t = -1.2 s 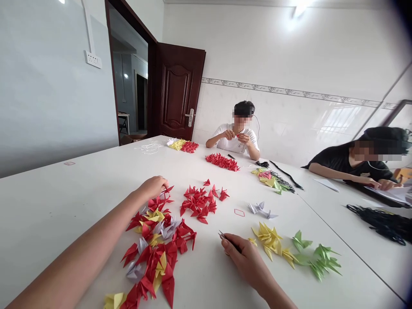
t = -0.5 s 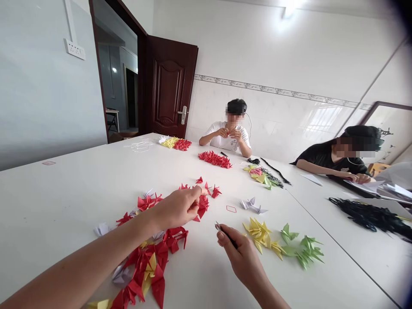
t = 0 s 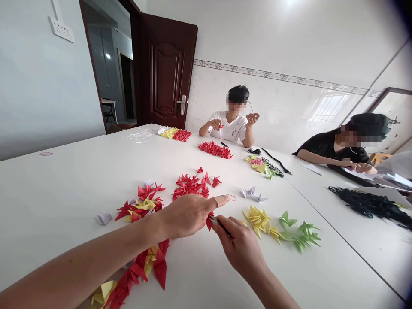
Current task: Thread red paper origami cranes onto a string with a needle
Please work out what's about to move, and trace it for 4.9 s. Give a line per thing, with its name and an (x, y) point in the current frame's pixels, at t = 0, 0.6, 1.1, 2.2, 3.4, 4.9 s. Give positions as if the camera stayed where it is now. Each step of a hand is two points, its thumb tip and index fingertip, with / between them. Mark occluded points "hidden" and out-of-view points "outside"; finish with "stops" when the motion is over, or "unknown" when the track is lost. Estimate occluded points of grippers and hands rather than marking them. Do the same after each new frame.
small black thread snips: (222, 227) (221, 228) (222, 225) (221, 225) (221, 224) (215, 235)
red paper crane: (210, 221) (209, 224) (187, 189) hidden hidden hidden
red paper crane: hidden hidden hidden (180, 179) (209, 213) (179, 182)
left hand: (206, 213)/(228, 199) (205, 216)/(229, 202) (182, 190)/(195, 176) (178, 183)/(185, 176) (205, 217)/(231, 201) (171, 186)/(180, 181)
right hand: (216, 223)/(217, 234) (214, 223)/(215, 234) (217, 219)/(214, 227) (216, 222)/(219, 235) (216, 222)/(214, 229) (209, 235)/(210, 241)

